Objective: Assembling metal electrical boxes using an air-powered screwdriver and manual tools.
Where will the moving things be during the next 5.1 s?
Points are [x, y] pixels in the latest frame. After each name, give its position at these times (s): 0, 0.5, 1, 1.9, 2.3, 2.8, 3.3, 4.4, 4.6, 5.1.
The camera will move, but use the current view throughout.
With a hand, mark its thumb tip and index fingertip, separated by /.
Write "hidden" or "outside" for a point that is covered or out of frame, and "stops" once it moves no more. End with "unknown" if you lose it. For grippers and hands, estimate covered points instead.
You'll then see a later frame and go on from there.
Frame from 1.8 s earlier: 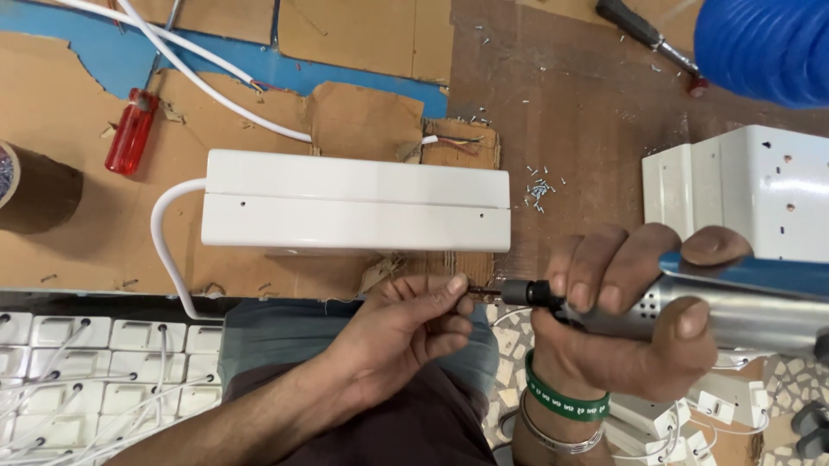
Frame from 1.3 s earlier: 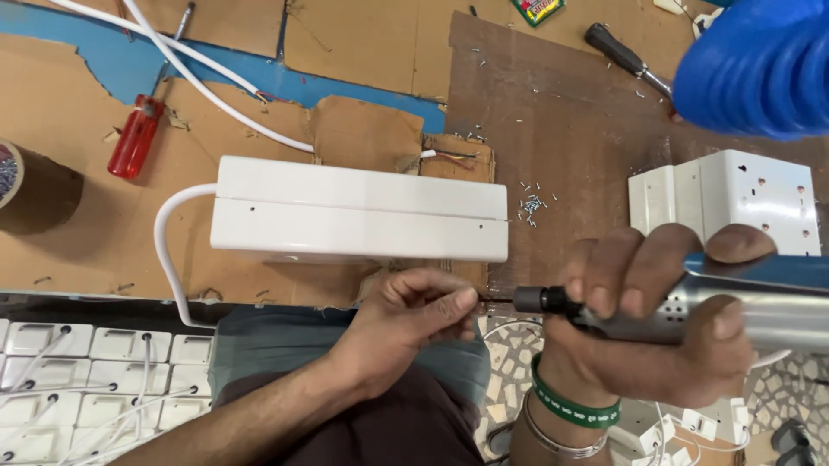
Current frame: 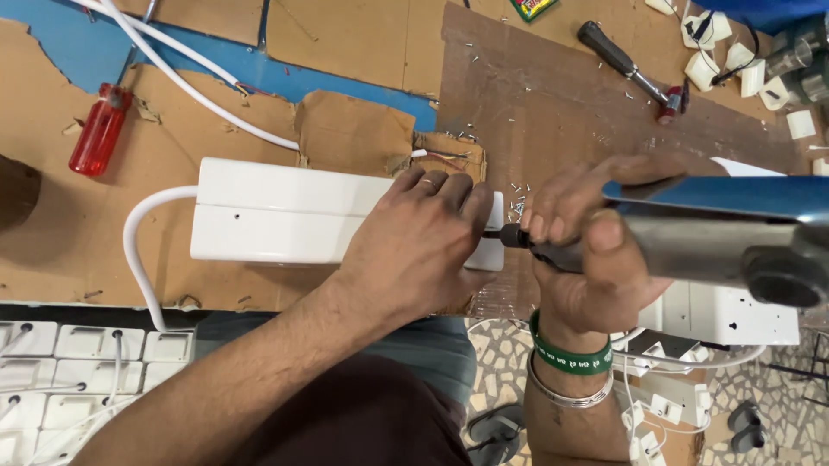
silver air-powered screwdriver with blue coiled hose: [693, 238] [667, 235] [668, 230] [669, 225] [668, 225] [660, 210] [661, 208] [674, 185] [731, 214] [783, 385]
left hand: [483, 285]/[468, 203] [480, 271]/[469, 222] [477, 273]/[471, 217] [471, 262]/[463, 217] [469, 264]/[462, 214] [468, 267]/[460, 215] [463, 263]/[460, 214] [482, 271]/[467, 209] [481, 277]/[465, 220] [520, 310]/[541, 289]
right hand: [590, 224]/[632, 176] [565, 213]/[606, 177] [572, 203]/[610, 166] [553, 207]/[588, 185] [553, 204]/[589, 181] [549, 194]/[578, 171] [556, 196]/[586, 176] [565, 181]/[584, 155] [635, 172]/[667, 135] [749, 352]/[743, 341]

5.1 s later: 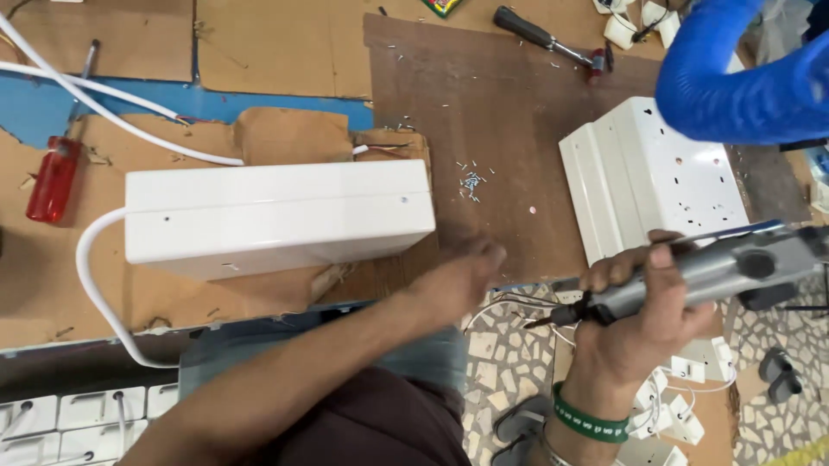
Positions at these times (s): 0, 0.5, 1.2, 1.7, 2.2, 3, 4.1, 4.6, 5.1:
silver air-powered screwdriver with blue coiled hose: [700, 277] [682, 304] [585, 274] [497, 253] [445, 235] [158, 72] [68, 103] [96, 126] [73, 125]
left hand: [481, 278]/[496, 253] [492, 223]/[488, 222] [395, 316]/[408, 313] [329, 312]/[345, 297] [314, 314]/[321, 297] [156, 230]/[34, 162] [178, 215]/[134, 222] [173, 211]/[127, 219] [169, 212]/[124, 218]
right hand: [662, 253]/[660, 247] [642, 284]/[641, 270] [617, 245]/[593, 236] [523, 234]/[501, 205] [472, 220]/[448, 182] [86, 98]/[113, 38] [6, 138]/[32, 88] [51, 164]/[54, 88] [17, 147]/[44, 80]

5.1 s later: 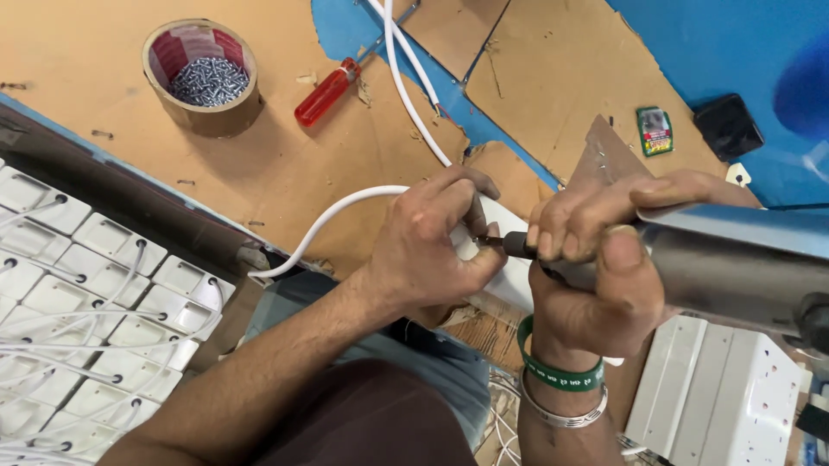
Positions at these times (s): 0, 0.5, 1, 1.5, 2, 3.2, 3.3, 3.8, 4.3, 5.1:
silver air-powered screwdriver with blue coiled hose: [700, 265] [698, 265] [737, 240] [709, 172] [724, 221] [639, 392] [639, 391] [644, 386] [653, 416] [653, 416]
red-handled screwdriver: [339, 78] [339, 78] [339, 78] [339, 78] [339, 78] [339, 78] [345, 79] [375, 89] [768, 301] [682, 167]
left hand: [494, 242]/[469, 226] [495, 237]/[470, 224] [492, 236]/[470, 223] [496, 240]/[473, 224] [499, 239]/[476, 225] [502, 253]/[496, 238] [468, 179]/[460, 168] [376, 109]/[363, 95] outside [510, 271]/[536, 255]
right hand: [624, 233]/[652, 194] [613, 232]/[634, 194] [639, 209]/[659, 183] [549, 167]/[574, 138] [570, 184]/[592, 156] [615, 389]/[638, 409] [607, 384]/[631, 408] [638, 375]/[672, 389] outside outside/[724, 242]

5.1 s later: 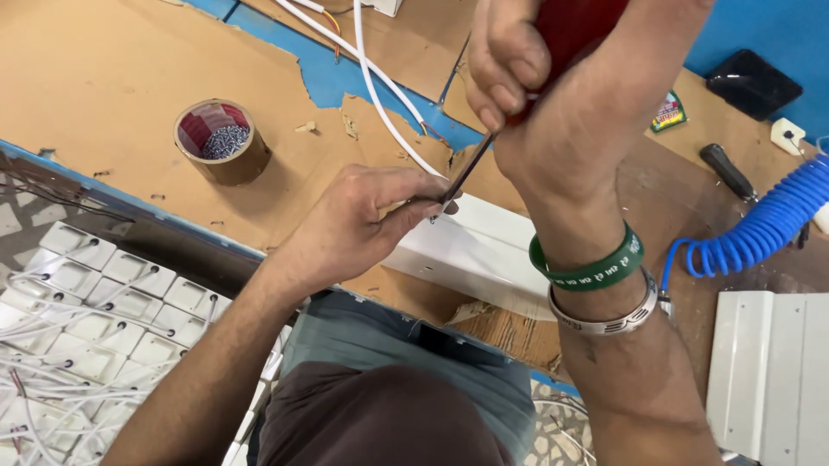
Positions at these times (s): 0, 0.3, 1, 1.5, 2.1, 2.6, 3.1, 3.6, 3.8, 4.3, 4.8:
red-handled screwdriver: [538, 78] [537, 79] [543, 53] [532, 97] [549, 75] [630, 153] [485, 114] [425, 139] stops
left hand: [434, 208]/[451, 189] [435, 209]/[449, 187] [433, 210]/[445, 190] [449, 210]/[437, 194] [453, 226]/[444, 203] [446, 207]/[430, 186] [361, 169]/[354, 162] [336, 183]/[325, 172] [352, 165]/[349, 147] [426, 203]/[422, 197] [584, 354]/[604, 327]
right hand: [725, 23]/[561, 118] outside/[554, 55] outside/[554, 71] [605, 17]/[481, 92] [529, 20]/[514, 79] [707, 130]/[680, 143] [662, 168]/[677, 115] [635, 284]/[644, 281] [619, 284]/[627, 281] [607, 291]/[621, 300] [591, 359]/[621, 340]

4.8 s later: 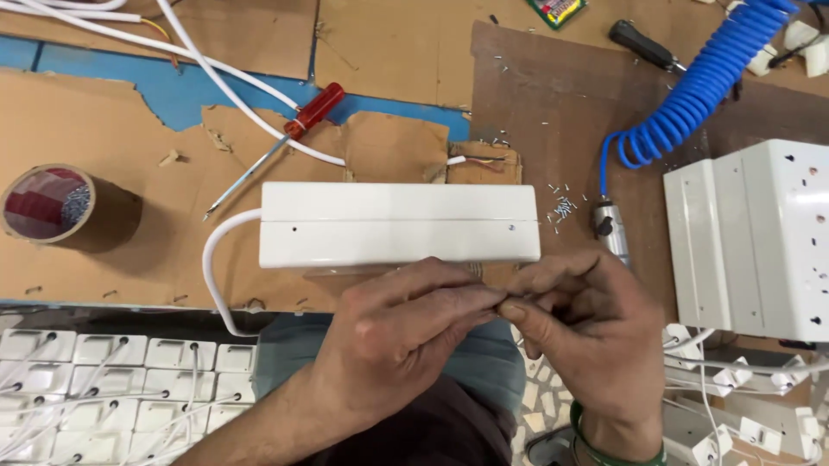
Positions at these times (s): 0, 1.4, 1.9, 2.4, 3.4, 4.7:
silver air-powered screwdriver with blue coiled hose: [613, 239] hidden [643, 192] [606, 178] [426, 105] [365, 87]
left hand: [485, 318]/[492, 287] [376, 295]/[389, 282] [368, 291]/[385, 280] [362, 286]/[381, 283] [302, 232]/[226, 175] [291, 227]/[208, 179]

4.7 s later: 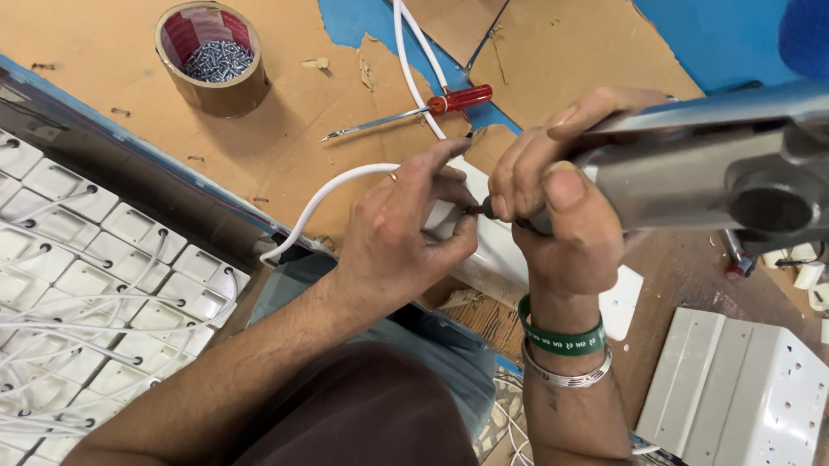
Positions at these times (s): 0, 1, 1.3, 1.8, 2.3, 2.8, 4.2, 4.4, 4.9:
silver air-powered screwdriver with blue coiled hose: [686, 175] [665, 199] [662, 173] [647, 151] [649, 146] [699, 134] [625, 398] stops
white metal electrical box with cable: [505, 256] [505, 256] [505, 256] [505, 256] [505, 256] [505, 256] [514, 271] [514, 261] [541, 327]
left hand: [467, 215]/[458, 142] [464, 216]/[456, 142] [465, 216]/[455, 140] [466, 216]/[454, 140] [468, 221]/[457, 136] [475, 222]/[462, 135] [434, 243]/[427, 187] [429, 178]/[409, 192] [415, 251]/[412, 244]
right hand: [561, 174]/[573, 133] [561, 183]/[578, 149] [549, 167]/[562, 128] [519, 157]/[537, 125] [540, 157]/[554, 126] [576, 120]/[601, 94] [569, 296]/[575, 265] [597, 289]/[558, 275] [666, 410]/[662, 348]

